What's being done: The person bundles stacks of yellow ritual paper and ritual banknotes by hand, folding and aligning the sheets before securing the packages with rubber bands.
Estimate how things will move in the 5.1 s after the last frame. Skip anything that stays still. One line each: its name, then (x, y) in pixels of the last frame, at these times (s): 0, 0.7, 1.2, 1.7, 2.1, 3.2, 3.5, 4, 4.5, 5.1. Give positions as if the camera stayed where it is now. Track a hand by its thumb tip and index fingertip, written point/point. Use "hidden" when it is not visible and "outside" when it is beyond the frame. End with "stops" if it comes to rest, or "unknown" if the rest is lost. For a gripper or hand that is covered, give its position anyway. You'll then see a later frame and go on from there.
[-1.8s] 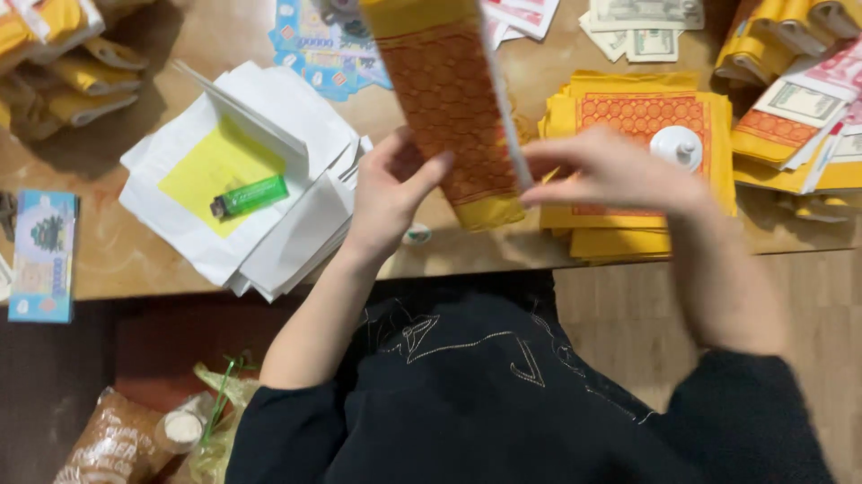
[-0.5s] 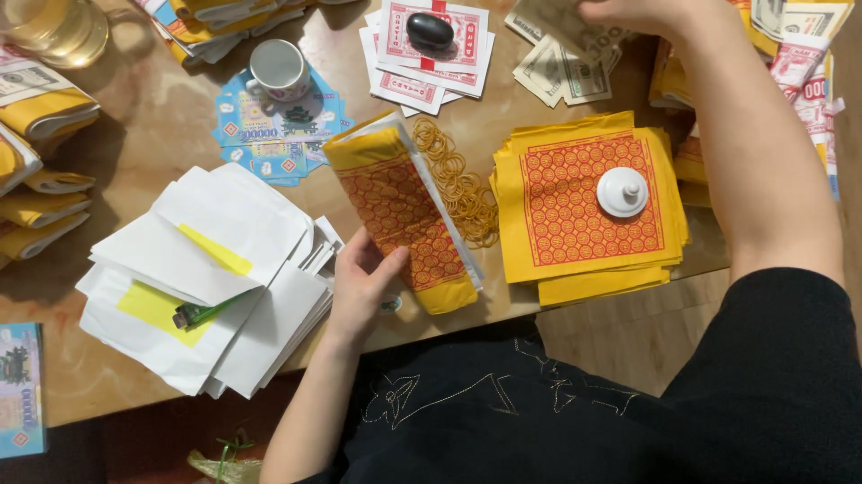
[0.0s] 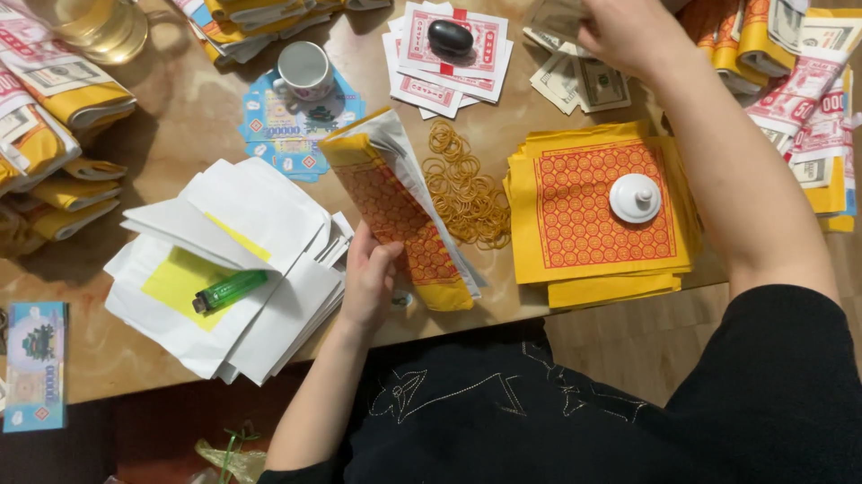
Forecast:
folded yellow ritual paper bundle: (400, 211) (426, 134) (410, 152) (407, 156) (433, 167) (238, 206) (145, 249) (149, 248) (145, 238) (201, 215)
ritual 100-dollar note: (559, 20) (423, 175) (404, 183) (396, 186) (416, 211) (210, 247) (74, 295) (62, 294) (62, 281) (155, 293)
blue ritual banknote: (299, 121) (299, 121) (299, 121) (299, 121) (299, 121) (299, 121) (270, 123) (266, 126) (262, 129) (263, 199)
left hand: (397, 244)/(396, 202) (424, 164)/(401, 124) (393, 173)/(380, 135) (400, 181)/(373, 137) (416, 201)/(387, 144) (244, 230)/(243, 204) (127, 277)/(128, 239) (122, 269)/(135, 232) (123, 261)/(130, 226) (208, 253)/(210, 210)
right hand: (580, 30)/(589, 18) (460, 169)/(452, 116) (437, 168)/(437, 115) (428, 172)/(439, 98) (434, 125)/(424, 102) (308, 118)/(289, 104) (287, 126)/(293, 114) unknown

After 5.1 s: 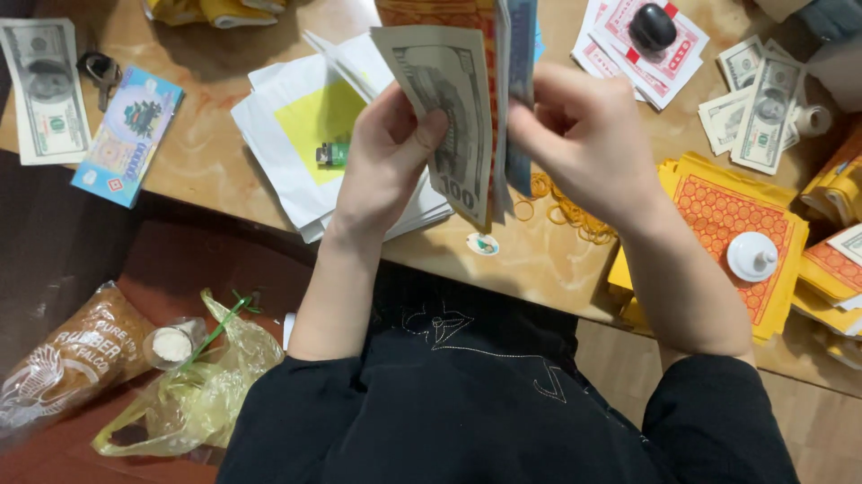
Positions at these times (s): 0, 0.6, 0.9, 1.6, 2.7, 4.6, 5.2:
folded yellow ritual paper bundle: (451, 81) (441, 90) (491, 97) (518, 124) (477, 126) (601, 77) (612, 96)
ritual 100-dollar note: (442, 121) (435, 133) (484, 152) (514, 165) (485, 154) (593, 65) (606, 97)
red and white ritual banknote: (649, 40) (649, 40) (649, 40) (649, 40) (610, 67) (695, 72) (675, 93)
left hand: (442, 118)/(452, 82) (448, 145)/(463, 94) (480, 154)/(485, 101) (522, 131)/(523, 95) (482, 136)/(481, 107) (587, 40)/(600, 50) (608, 55)/(624, 61)
right hand: (512, 105)/(511, 105) (474, 184)/(486, 131) (510, 141)/(547, 83) (555, 126)/(563, 108) (622, 94)/(635, 72) (740, 28)/(736, 46) (703, 64)/(711, 40)

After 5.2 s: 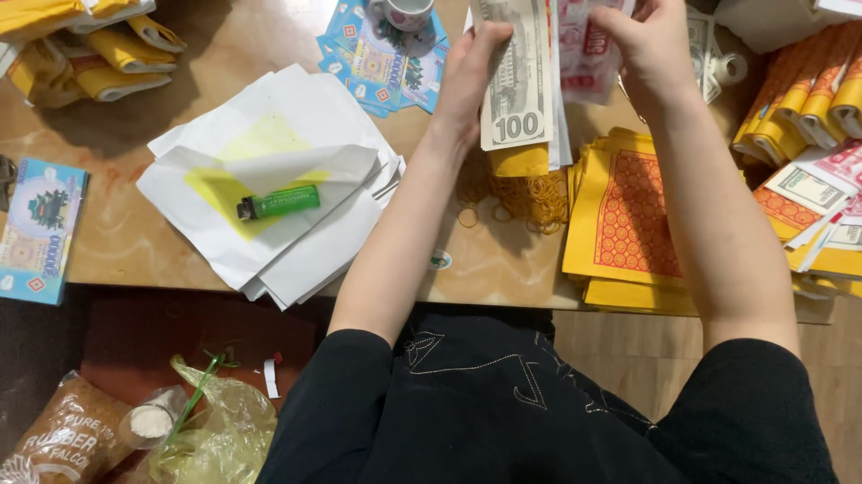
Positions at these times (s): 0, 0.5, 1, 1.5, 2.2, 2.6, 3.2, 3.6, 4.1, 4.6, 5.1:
folded yellow ritual paper bundle: (519, 67) (468, 139) (421, 267) (419, 267) (420, 258) (431, 254) (420, 241) (410, 232) (422, 237) (439, 271) (470, 263)
ritual 100-dollar note: (513, 70) (466, 180) (422, 290) (420, 284) (422, 272) (434, 261) (422, 249) (414, 245) (423, 254) (422, 290) (453, 281)
red and white ritual banknote: (590, 47) (576, 110) (495, 233) (497, 233) (488, 243) (461, 265) (464, 246) (457, 246) (452, 257) (454, 301) (471, 294)
left hand: (502, 27)/(522, 30) (452, 165)/(457, 122) (412, 271)/(416, 240) (414, 266)/(416, 240) (415, 251)/(414, 227) (420, 241)/(420, 214) (401, 230)/(407, 204) (393, 227)/(398, 202) (407, 232)/(408, 204) (414, 248)/(448, 218) (440, 253)/(470, 226)
right hand: (597, 17)/outside (567, 144)/(575, 108) (473, 252)/(487, 218) (482, 246)/(491, 217) (499, 243)/(495, 215) (473, 288)/(453, 248) (474, 283)/(453, 242) (461, 315)/(471, 250) (435, 310)/(462, 205) (478, 295)/(514, 210) (478, 261)/(484, 235)

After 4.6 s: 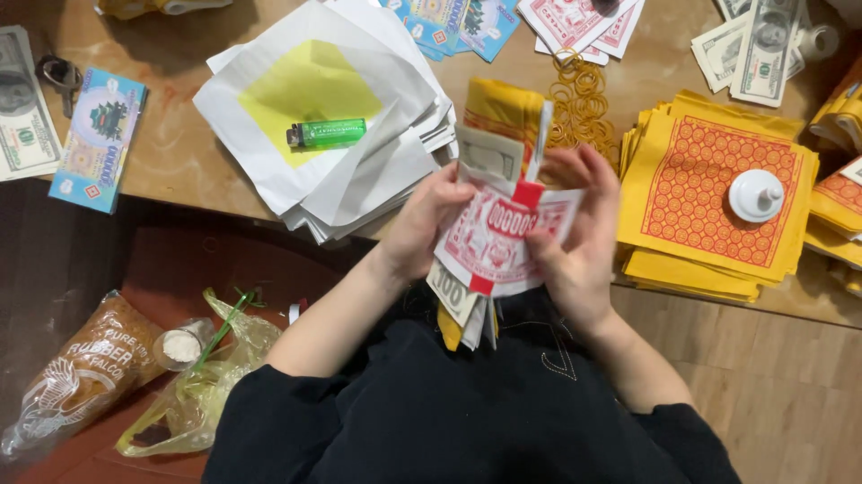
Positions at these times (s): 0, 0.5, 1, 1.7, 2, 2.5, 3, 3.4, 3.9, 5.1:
folded yellow ritual paper bundle: (490, 208) (519, 208) (539, 173) (532, 173) (558, 137) (517, 141) (498, 127) (498, 129) (531, 124) (455, 116)
ritual 100-dollar note: (471, 226) (500, 226) (531, 193) (529, 194) (551, 153) (518, 154) (502, 138) (500, 144) (530, 132) (454, 131)
red and white ritual banknote: (505, 235) (519, 235) (531, 200) (524, 206) (549, 163) (523, 164) (511, 151) (508, 150) (536, 138) (462, 137)
left hand: (468, 185)/(502, 162) (491, 194)/(521, 174) (520, 180)/(505, 113) (525, 162)/(520, 137) (520, 158)/(512, 155) (518, 127)/(537, 136) (497, 111)/(509, 98) (490, 110)/(510, 97) (498, 123)/(509, 112) (421, 92)/(446, 98)
right hand: (532, 228)/(577, 150) (528, 206)/(537, 180) (558, 168)/(559, 144) (541, 177)/(542, 150) (568, 141)/(560, 129) (519, 178)/(518, 147) (494, 225)/(490, 192) (550, 184)/(527, 163) (545, 147)/(530, 134) (595, 63)/(598, 58)

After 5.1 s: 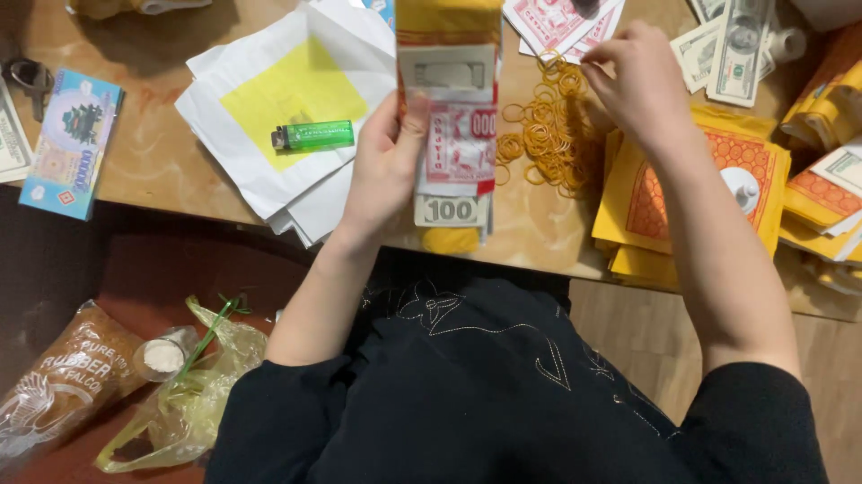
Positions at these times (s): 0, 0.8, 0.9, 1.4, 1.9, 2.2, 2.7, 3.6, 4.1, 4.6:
folded yellow ritual paper bundle: (451, 121) (547, 170) (555, 185) (555, 184) (572, 136) (547, 98) (519, 103) (634, 98) (556, 102) (542, 122)
ritual 100-dollar note: (450, 136) (537, 193) (542, 203) (541, 204) (559, 164) (532, 123) (561, 120) (612, 116) (552, 110) (543, 126)
red and white ritual banknote: (458, 142) (537, 207) (543, 220) (537, 222) (558, 178) (558, 151) (569, 143) (586, 130) (556, 123) (548, 137)
rubber band: (587, 67) (585, 162) (603, 178) (593, 167) (582, 155) (575, 147) (581, 149) (537, 121) (514, 107) (550, 133)
left hand: (417, 97)/(442, 102) (514, 154)/(543, 134) (523, 166)/(548, 165) (527, 173)/(560, 160) (544, 149)/(543, 125) (571, 165)/(547, 140) (558, 189)/(559, 186) (484, 81)/(492, 69) (521, 71)/(538, 55) (539, 99)/(550, 82)
right hand: (587, 67)/(590, 62) (574, 161)/(571, 135) (572, 179)/(560, 137) (642, 188)/(602, 156) (575, 163)/(582, 142) (566, 160)/(581, 141) (549, 145)/(562, 130) (640, 121)/(648, 99) (584, 132)/(566, 136) (584, 127)/(569, 121)

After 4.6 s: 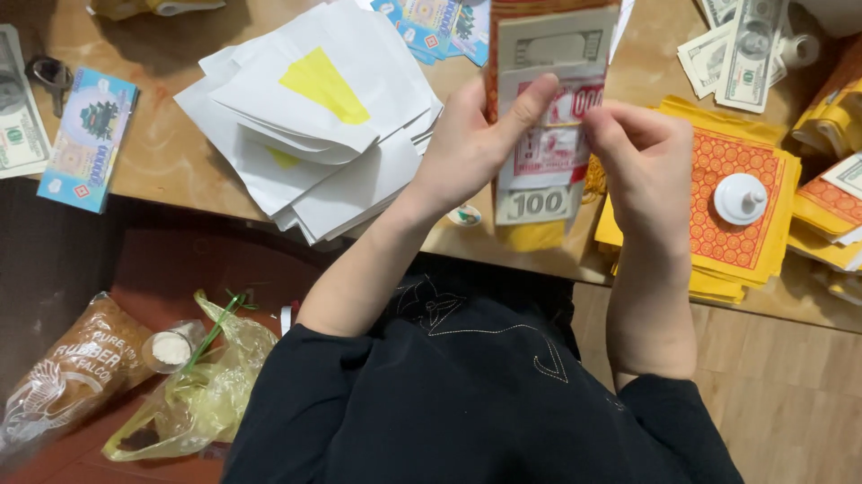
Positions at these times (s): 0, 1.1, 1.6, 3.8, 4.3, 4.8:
folded yellow ritual paper bundle: (547, 114) (513, 123) (518, 122) hidden hidden hidden
ritual 100-dollar note: (548, 118) (515, 126) (518, 137) hidden hidden hidden
red and white ritual banknote: (552, 129) (521, 134) (520, 148) hidden hidden hidden
rubber band: (555, 126) (529, 140) (519, 150) hidden hidden hidden
white ceramic lid: (739, 199) (739, 199) (739, 199) (739, 199) (746, 194) (816, 194)
left hand: (544, 89)/(555, 75) (517, 81)/(546, 86) (521, 80)/(536, 67) outside (691, 155)/(704, 137) (680, 175)/(694, 140)
right hand: (588, 120)/(573, 115) (557, 145)/(542, 144) (531, 156)/(525, 150) (793, 202)/(772, 192) (738, 198)/(754, 183) (811, 205)/(824, 200)

